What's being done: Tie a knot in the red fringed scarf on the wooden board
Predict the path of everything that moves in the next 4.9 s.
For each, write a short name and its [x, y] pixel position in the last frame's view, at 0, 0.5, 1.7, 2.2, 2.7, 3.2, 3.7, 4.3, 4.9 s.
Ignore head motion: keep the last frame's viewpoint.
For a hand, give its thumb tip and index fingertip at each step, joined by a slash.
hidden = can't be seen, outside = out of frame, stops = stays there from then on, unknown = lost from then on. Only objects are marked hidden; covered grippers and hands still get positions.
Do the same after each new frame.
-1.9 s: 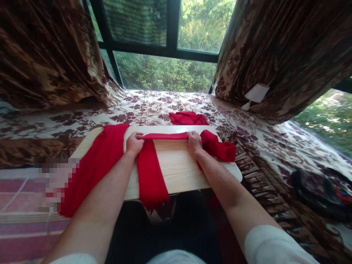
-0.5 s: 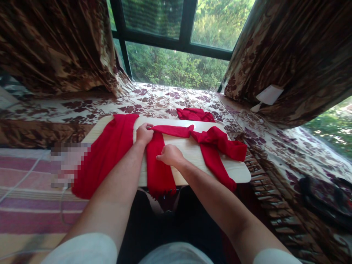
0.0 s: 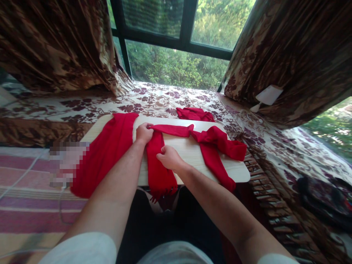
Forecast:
right hand: [159, 156]/[160, 158] [153, 167]/[157, 164] [164, 171]/[159, 169] [168, 174]/[167, 164] [171, 172]/[168, 172] [173, 184]/[175, 167] [166, 140]/[163, 139] [159, 135]/[161, 135] [159, 136]/[165, 134]

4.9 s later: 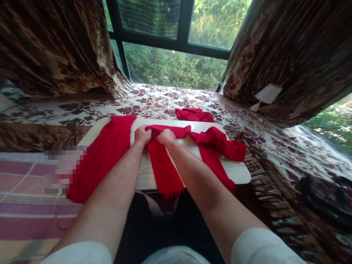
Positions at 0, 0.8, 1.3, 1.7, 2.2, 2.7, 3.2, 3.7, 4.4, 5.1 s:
red fringed scarf: [176, 131] [176, 131] [175, 131] [173, 131] [173, 131] [169, 131] [169, 126] [168, 130] [174, 132] [179, 131]
left hand: [150, 129]/[151, 128] [151, 128]/[151, 129] [149, 129]/[151, 130] [150, 128]/[151, 130] [153, 133]/[152, 126] [150, 134]/[151, 127] [152, 137]/[153, 126] [148, 135]/[151, 129] [159, 138]/[160, 132] [160, 138]/[161, 131]

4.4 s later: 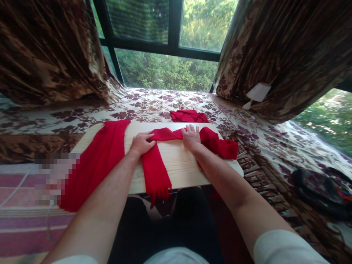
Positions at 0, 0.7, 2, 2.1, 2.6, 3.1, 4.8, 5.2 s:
red fringed scarf: [168, 134] [172, 133] [175, 134] [175, 134] [175, 134] [174, 133] [181, 133] [181, 134]
left hand: [154, 141]/[154, 135] [154, 141]/[155, 134] [153, 140]/[154, 134] [153, 140]/[154, 134] [153, 140]/[154, 134] [154, 140]/[154, 134] [156, 143]/[154, 132] [160, 165]/[160, 166]
right hand: [185, 135]/[183, 132] [197, 132]/[195, 130] [205, 130]/[203, 128] [202, 131]/[202, 131] [195, 134]/[192, 131] [190, 132]/[191, 131] [208, 158]/[208, 145] [205, 158]/[204, 155]

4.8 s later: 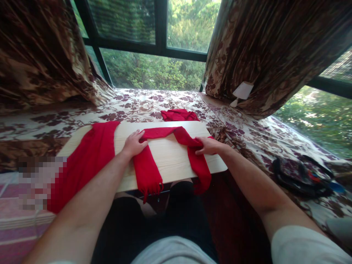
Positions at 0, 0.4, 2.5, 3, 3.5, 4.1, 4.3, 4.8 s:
red fringed scarf: [171, 131] [170, 132] [162, 143] [161, 151] [159, 152] [162, 151] [163, 147] [161, 147]
left hand: [146, 141]/[144, 131] [150, 162]/[151, 163] [158, 143]/[159, 141] [148, 154]/[149, 153] [155, 156]/[154, 155] [157, 157]/[157, 154] [159, 153]/[160, 150] [162, 151]/[162, 149]
right hand: [197, 153]/[197, 141] [194, 153]/[194, 151] unknown

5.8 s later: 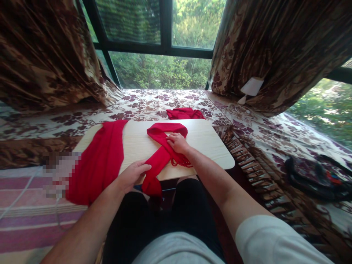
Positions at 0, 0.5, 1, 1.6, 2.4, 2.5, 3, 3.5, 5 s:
red fringed scarf: [166, 150] [165, 151] [164, 152] [164, 152] [162, 151] [162, 151] [161, 151] [161, 144] [175, 144]
left hand: [155, 169]/[157, 166] [147, 183]/[150, 181] [126, 198]/[136, 179] [104, 196]/[117, 178] [127, 171]/[134, 161] [128, 171]/[135, 160] [131, 164]/[138, 153] [146, 148]/[151, 138] [177, 142]/[177, 137]
right hand: [167, 140]/[166, 139] [167, 140]/[165, 139] [167, 140]/[165, 139] [167, 140]/[165, 140] [166, 149]/[165, 138] [167, 153]/[165, 138] [167, 166]/[164, 154] [163, 161]/[166, 158] [169, 151]/[169, 155]

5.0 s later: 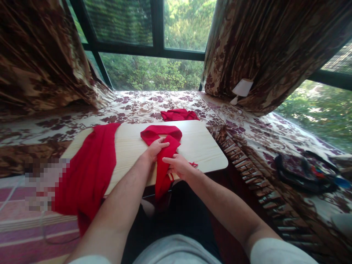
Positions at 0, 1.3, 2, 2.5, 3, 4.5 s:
red fringed scarf: [169, 146] [176, 147] [176, 137] [177, 135] [174, 137] [171, 138]
left hand: [171, 144]/[171, 139] [170, 146]/[173, 138] [169, 145]/[168, 135] [169, 145]/[169, 134] [167, 145]/[167, 138] [164, 146]/[165, 142]
right hand: [162, 154]/[163, 157] [188, 139]/[183, 140] [219, 104]/[220, 94] [222, 96]/[225, 89] [192, 110]/[191, 107] unknown

